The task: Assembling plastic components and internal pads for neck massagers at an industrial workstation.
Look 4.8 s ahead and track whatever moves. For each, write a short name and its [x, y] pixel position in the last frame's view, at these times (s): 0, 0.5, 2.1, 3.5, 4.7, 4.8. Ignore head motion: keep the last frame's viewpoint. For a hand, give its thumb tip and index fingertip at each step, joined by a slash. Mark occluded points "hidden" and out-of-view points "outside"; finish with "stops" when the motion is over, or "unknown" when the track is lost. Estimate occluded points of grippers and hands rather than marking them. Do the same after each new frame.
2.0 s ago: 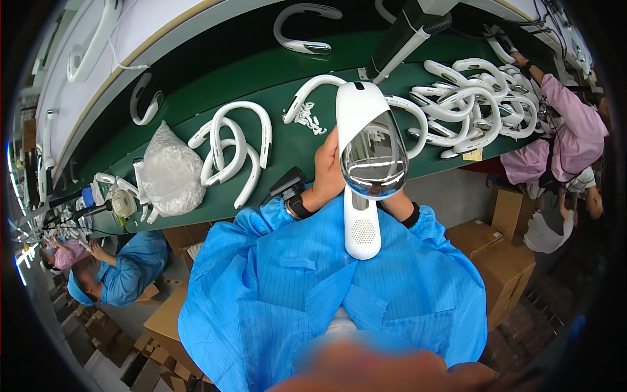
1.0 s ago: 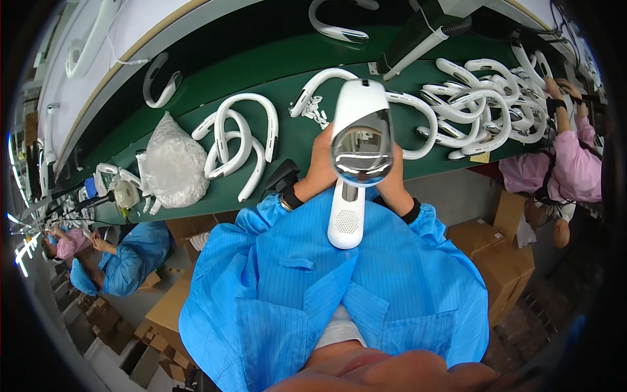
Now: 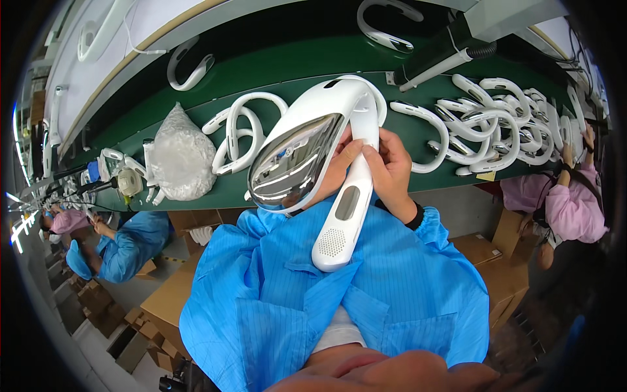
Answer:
white neck massager with chrome tip: [338, 147] [330, 124] [299, 51] hidden hidden hidden
white neck massager with blue-tinted tip: hidden hidden outside [223, 158] [200, 217] [204, 214]
white U-shaped neck massager: [186, 67] [186, 67] [186, 67] [254, 44] [194, 166] [193, 172]
left hand: [360, 146]/[366, 130] [344, 123]/[352, 117] outside [228, 204]/[208, 194] [201, 217]/[197, 206] [200, 212]/[196, 203]
right hand: [364, 152]/[369, 132] [350, 126]/[349, 117] [344, 89]/[336, 69] [288, 53]/[273, 40] [225, 182]/[205, 168] [198, 164]/[174, 149]

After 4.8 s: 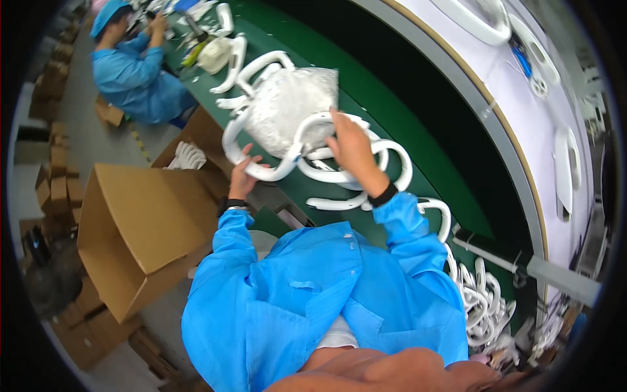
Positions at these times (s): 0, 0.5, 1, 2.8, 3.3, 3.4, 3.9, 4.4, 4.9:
white neck massager with blue-tinted tip: [247, 165] [271, 166] [277, 184] [321, 134] [325, 125] [323, 116] [302, 125] [281, 126] [278, 136]
white U-shaped neck massager: [313, 142] hidden hidden hidden hidden hidden [297, 116] stops
clear bag of small white parts: [292, 108] [287, 110] [283, 116] [567, 122] [569, 130] [565, 128] [568, 183] stops
white neck massager with blue-tinted tip: [566, 171] [566, 171] [566, 171] [566, 171] [566, 171] [566, 171] [584, 188] [573, 225] [568, 236]
left hand: [247, 160]/[250, 148] [267, 161]/[270, 150] [285, 189]/[292, 171] [328, 127]/[338, 135] [325, 108]/[332, 103] [323, 105]/[325, 100] [300, 120]/[301, 119] [281, 120]/[283, 120] [278, 128]/[293, 126]
right hand: [328, 144]/[333, 113] [306, 108]/[295, 102] [311, 95]/[304, 85] unknown

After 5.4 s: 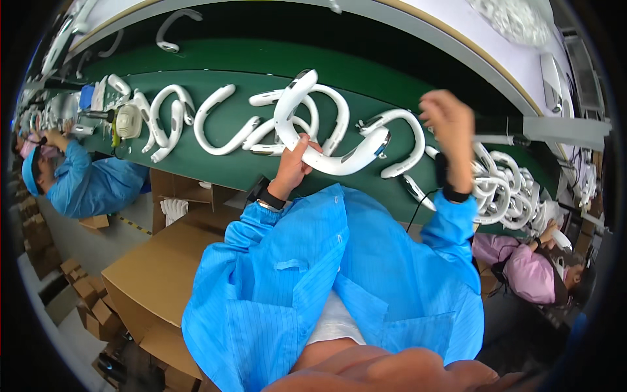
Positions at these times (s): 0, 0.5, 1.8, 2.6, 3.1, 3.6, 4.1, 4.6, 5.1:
white neck massager with blue-tinted tip: [312, 147] [338, 158] [364, 118] [391, 154] [394, 155] [389, 155] [406, 150] [398, 162] [415, 167]
left hand: [302, 139]/[311, 141] [329, 146]/[340, 150] [354, 129]/[348, 122] [376, 129]/[389, 133] [385, 141]/[393, 138] [386, 149]/[391, 141] [383, 150]/[391, 141] [392, 163]/[396, 145] [402, 164]/[407, 146]
right hand: [425, 107]/[425, 103] [375, 134]/[377, 132] [385, 142]/[386, 135] [381, 173]/[378, 166] [392, 174]/[390, 169] [393, 166]/[390, 163] [391, 167]/[390, 163] [391, 174]/[409, 156] [404, 174]/[397, 169]

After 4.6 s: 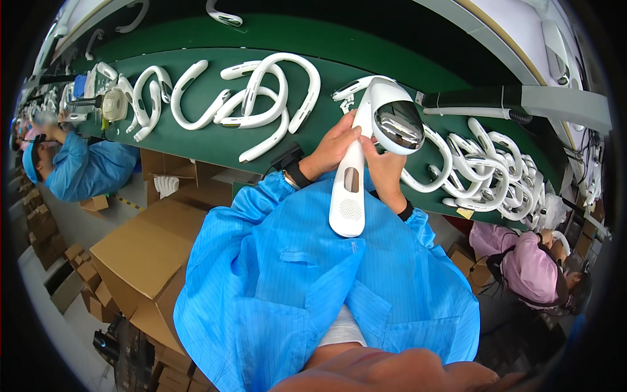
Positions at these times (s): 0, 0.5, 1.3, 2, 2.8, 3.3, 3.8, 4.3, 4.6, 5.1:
white neck massager with blue-tinted tip: [370, 132] [389, 138] [393, 153] [389, 60] [428, 68] [439, 75] [455, 128] [535, 201] [534, 194] hidden
white U-shaped neck massager: [355, 86] [355, 86] [355, 86] [363, 83] [371, 88] [349, 123] [330, 144] [336, 148] [335, 152] [349, 150]
left hand: [360, 132]/[368, 113] [370, 133]/[380, 113] [375, 142]/[387, 116] [345, 99]/[342, 81] [336, 101]/[322, 99] [310, 148]/[310, 153] [295, 160]/[296, 162] [307, 169]/[306, 171] [313, 175]/[311, 176] [325, 174]/[322, 176]
right hand: [363, 145]/[385, 125] [376, 146]/[371, 140] [382, 154]/[380, 144] [392, 76]/[395, 79] [437, 75]/[444, 87] [421, 71]/[427, 70] [441, 194]/[449, 171] [515, 219]/[523, 211] [515, 208]/[522, 199] [510, 197]/[518, 188]

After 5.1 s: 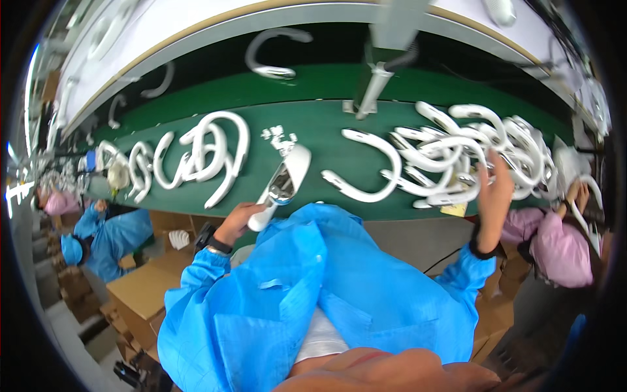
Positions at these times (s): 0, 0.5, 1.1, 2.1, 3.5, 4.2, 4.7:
white U-shaped neck massager: [284, 181] [272, 164] [253, 189] [239, 156] [256, 196] [273, 167] [277, 175]
white U-shaped neck massager: [269, 52] [277, 49] [154, 173] [169, 166] stops
left hand: [263, 208]/[268, 211] [257, 195]/[262, 195] [259, 201]/[263, 199] [243, 189]/[257, 194] [238, 194]/[238, 182] [265, 191]/[264, 175] [269, 198]/[270, 181]
right hand: [479, 169]/[485, 153] [295, 78]/[292, 66] [185, 176]/[176, 175] [301, 144]/[303, 141] [296, 160]/[293, 156] [265, 181]/[262, 178] [260, 186]/[255, 182]

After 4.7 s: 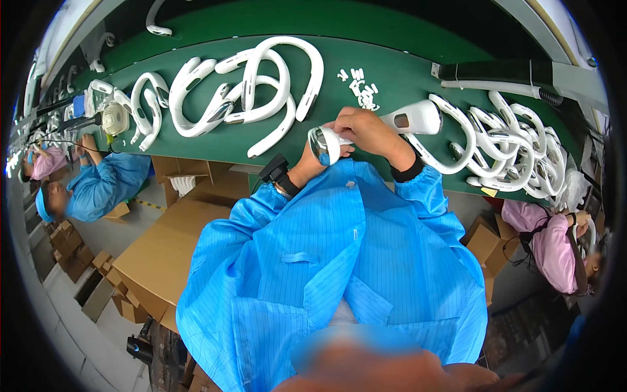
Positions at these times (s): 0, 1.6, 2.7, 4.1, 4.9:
white U-shaped neck massager: [372, 129] [380, 146] [436, 144] [529, 207] [572, 186]
white U-shaped neck massager: [157, 18] [157, 18] [157, 18] [430, 7] [326, 7]
left hand: [347, 151]/[346, 129] [379, 136]/[382, 114] [430, 141]/[433, 121] [399, 4]/outside [356, 27]/[371, 13]
right hand: [344, 137]/[341, 132] [384, 142]/[393, 120] [436, 159]/[446, 137] [519, 211]/[518, 202] [565, 196]/[561, 195]

